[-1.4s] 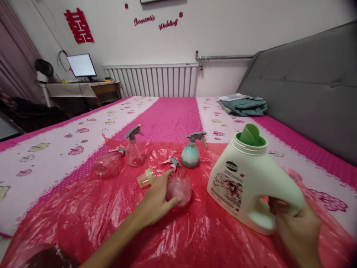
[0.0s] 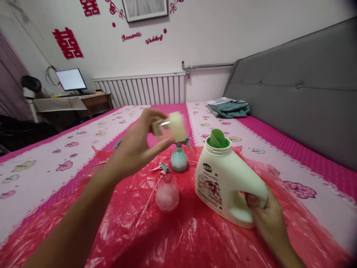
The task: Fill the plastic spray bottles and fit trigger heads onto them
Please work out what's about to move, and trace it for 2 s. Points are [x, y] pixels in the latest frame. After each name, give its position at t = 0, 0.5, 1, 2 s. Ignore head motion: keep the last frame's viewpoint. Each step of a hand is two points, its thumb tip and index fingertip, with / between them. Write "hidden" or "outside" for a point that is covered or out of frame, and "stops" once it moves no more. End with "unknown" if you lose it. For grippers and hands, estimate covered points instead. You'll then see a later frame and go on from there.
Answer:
translucent yellowish detergent cap: [170, 127] [214, 139] [212, 140] [215, 141]
left hand: [172, 141]/[165, 124] [226, 151]/[211, 143] [224, 147]/[232, 132] [225, 144]/[240, 118]
right hand: [243, 190]/[245, 187] [241, 196]/[244, 192] [241, 194]/[242, 194] [240, 195]/[240, 190]

